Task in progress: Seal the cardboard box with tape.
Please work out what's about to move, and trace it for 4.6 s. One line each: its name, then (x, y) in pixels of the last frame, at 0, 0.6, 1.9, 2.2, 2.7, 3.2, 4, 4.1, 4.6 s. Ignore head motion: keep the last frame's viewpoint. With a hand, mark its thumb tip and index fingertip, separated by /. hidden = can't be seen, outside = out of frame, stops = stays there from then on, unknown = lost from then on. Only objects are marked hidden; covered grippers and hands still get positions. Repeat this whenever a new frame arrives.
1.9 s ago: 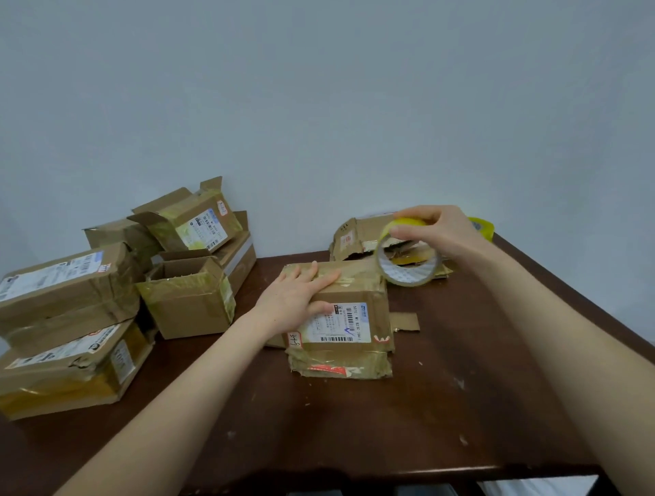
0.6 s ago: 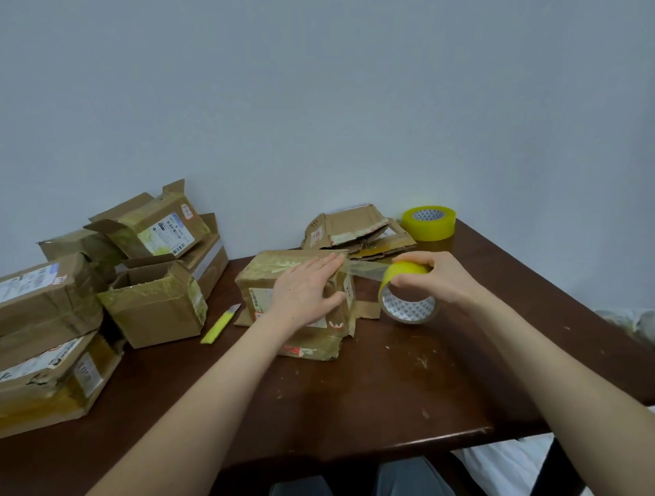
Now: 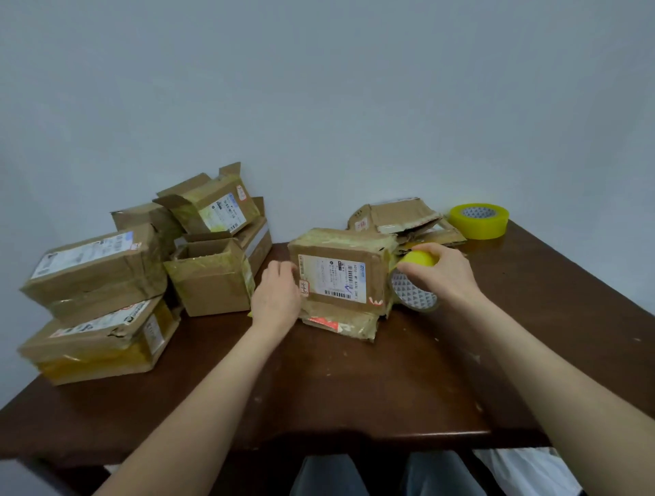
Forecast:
yellow packing tape roll: (414, 281) (414, 288) (446, 292) (440, 290) stops
yellow utility knife: (269, 305) (261, 309) (386, 256) (386, 265) (393, 272) (394, 275) (403, 255) (405, 257) (400, 272)
left hand: (290, 280)/(290, 265) (251, 316)/(254, 314) (389, 254)/(387, 252) (393, 261)/(390, 254) (395, 272)/(394, 267) (398, 268)/(394, 252) (403, 257)/(396, 257) (404, 261)/(399, 259) (398, 278)/(396, 276)
right hand: (398, 262)/(411, 246) (395, 269)/(411, 253) (433, 282)/(438, 266) (430, 274)/(427, 266) (432, 266)/(429, 272) stops

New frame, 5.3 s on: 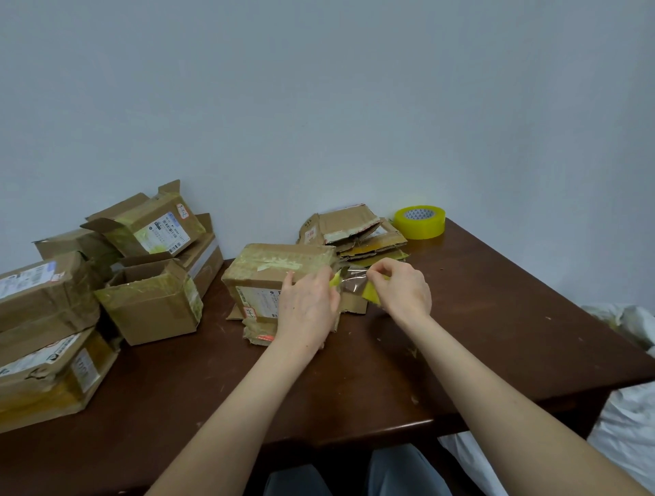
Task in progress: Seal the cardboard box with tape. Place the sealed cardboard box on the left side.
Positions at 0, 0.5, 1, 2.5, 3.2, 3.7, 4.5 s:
cardboard box with white shipping label: (277, 287) (282, 288) (282, 288) (282, 288) (282, 288) (272, 289) (216, 234)
yellow packing tape roll: (378, 288) (395, 267) (433, 244) (370, 265) (411, 285) (443, 319) (443, 319)
yellow utility knife: (337, 278) (348, 295) (373, 319) stops
left hand: (331, 282)/(332, 275) (343, 303)/(341, 300) (398, 246)/(395, 232) (352, 243)/(355, 246) (278, 212)/(286, 220) (257, 254)/(249, 268) (185, 213)/(193, 224)
right hand: (372, 266)/(368, 274) (392, 240)/(385, 246) (426, 224)/(421, 229) (365, 250)/(366, 232) (404, 274)/(403, 265) (295, 255)/(312, 247) (278, 216)/(300, 205)

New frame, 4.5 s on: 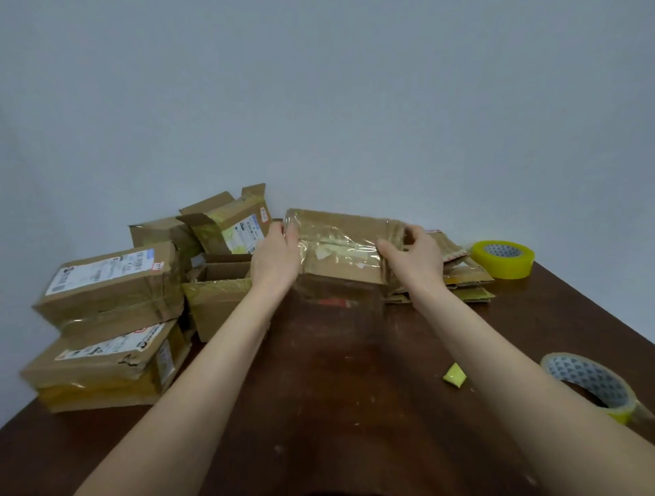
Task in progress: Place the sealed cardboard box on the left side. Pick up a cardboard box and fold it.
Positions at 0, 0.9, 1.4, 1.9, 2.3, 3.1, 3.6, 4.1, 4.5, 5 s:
cardboard box with white shipping label: (341, 254) (326, 241) stops
crumpled cardboard box with red and white tape: (446, 245) (446, 245) (423, 242) (419, 227) (376, 317) (365, 312) (363, 309) (362, 308) (369, 304) (375, 317)
left hand: (289, 222)/(290, 233) (312, 275)/(304, 264) (401, 251)/(377, 253) (399, 229)/(345, 225) (347, 318)/(328, 284) (348, 296)/(314, 249) (347, 298)/(331, 253) (330, 298)/(316, 293) (340, 287)/(335, 278) (335, 301)/(325, 303)
right hand: (380, 237)/(400, 228) (349, 262)/(342, 254) (451, 245)/(464, 252) (447, 270)/(452, 245) (387, 303)/(418, 249) (380, 305)/(398, 252) (367, 306)/(379, 251) (380, 250)/(384, 256) (381, 245)/(387, 254) (385, 256)/(388, 264)

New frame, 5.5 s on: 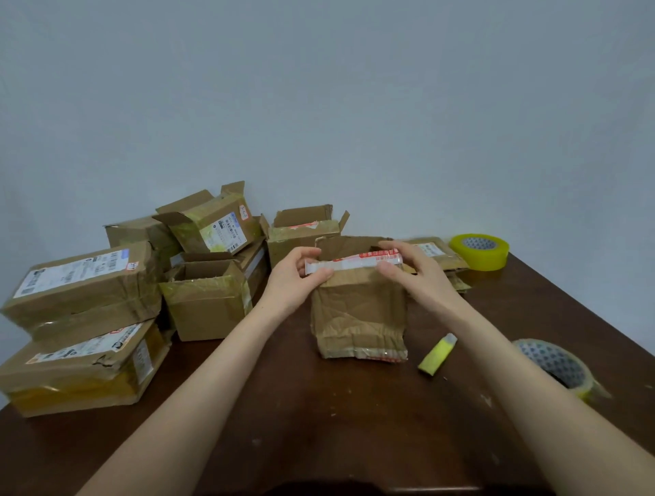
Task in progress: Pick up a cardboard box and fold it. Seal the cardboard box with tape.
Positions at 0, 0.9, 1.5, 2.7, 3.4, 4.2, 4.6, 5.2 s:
yellow packing tape roll: (553, 370) (553, 370) (553, 370) (587, 413) (378, 259) (345, 259) (351, 264) (348, 270)
crumpled cardboard box with red and white tape: (358, 302) (347, 315) (344, 332) (346, 330) stops
left hand: (331, 270)/(322, 252) (344, 301)/(350, 256) (338, 324)/(343, 278) (358, 308)/(356, 280) (333, 303)/(342, 279) (295, 254)/(309, 266) (280, 274)/(293, 283) (296, 307)/(294, 315)
right hand: (374, 261)/(374, 244) (356, 287)/(351, 265) (350, 309)/(342, 288) (475, 346)/(501, 320) (391, 244)/(374, 224) (335, 241)/(342, 228) (325, 250)/(326, 236) (321, 257)/(333, 247)

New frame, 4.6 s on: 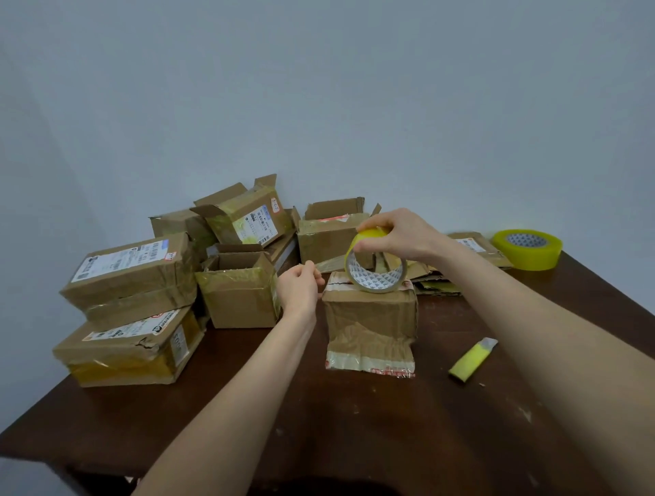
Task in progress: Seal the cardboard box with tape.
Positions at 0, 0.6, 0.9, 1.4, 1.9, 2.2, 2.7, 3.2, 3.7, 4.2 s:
yellow packing tape roll: (376, 261) (373, 266) (376, 266) (416, 265) (413, 267) (424, 270) (448, 282) (452, 284) (430, 285) (451, 293)
left hand: (307, 267)/(320, 277) (323, 300)/(321, 308) (374, 305)/(358, 256) (364, 307)/(358, 264) (393, 301)/(374, 268) (392, 306)/(379, 266) (393, 306)/(382, 271) (416, 313)/(401, 278) (391, 309)/(380, 276) (404, 312)/(394, 274)
right hand: (352, 244)/(354, 229) (348, 251)/(361, 241) (370, 262)/(376, 239) (391, 245)/(396, 229) (413, 261)/(420, 243) (418, 261)/(423, 245) (445, 267)/(445, 255) (436, 273)/(433, 246) (432, 283)/(436, 263) (438, 279)/(436, 258)

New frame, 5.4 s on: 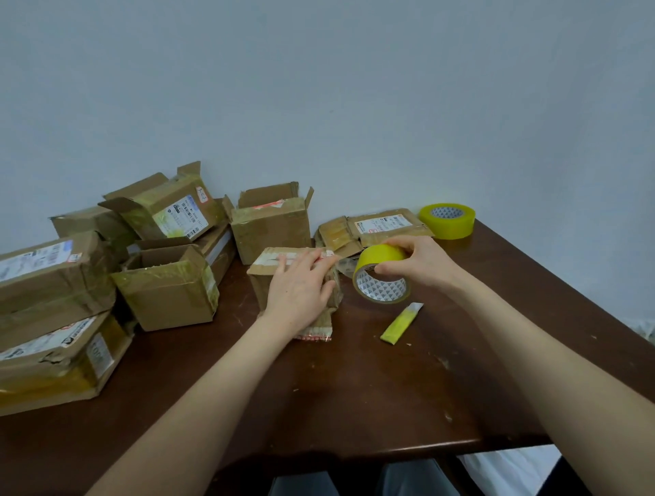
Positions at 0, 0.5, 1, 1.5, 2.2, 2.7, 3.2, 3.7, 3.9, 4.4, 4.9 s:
yellow packing tape roll: (382, 274) (375, 269) (379, 276) (393, 296) (399, 304) (383, 287) (399, 293) (384, 296) stops
yellow utility knife: (401, 323) (411, 316) (316, 278) (335, 266) (348, 297) (346, 248) (340, 265) (327, 274) (329, 281) (352, 240) (337, 278)
crumpled cardboard box with red and white tape: (294, 291) (303, 290) (303, 290) (302, 296) (303, 299) (307, 283) (303, 286) (298, 289) (296, 288) (308, 282) (297, 289)
left hand: (332, 280)/(334, 256) (408, 324)/(399, 311) (315, 282)/(307, 285) (334, 268)/(330, 274) (346, 303)/(338, 270) (351, 252)/(331, 250) (345, 265)/(332, 267) (333, 276)/(327, 278) (329, 282)/(325, 288) (351, 242)/(340, 250) (337, 281)/(329, 276)
right hand: (371, 269)/(375, 248) (365, 265)/(373, 237) (370, 272)/(374, 252) (380, 276)/(380, 277) (392, 295)/(393, 286) (372, 266)/(377, 266) (382, 274)/(386, 283) (365, 281)/(370, 266) (369, 278)/(368, 275) (367, 273)/(371, 266) (362, 283)/(360, 274)

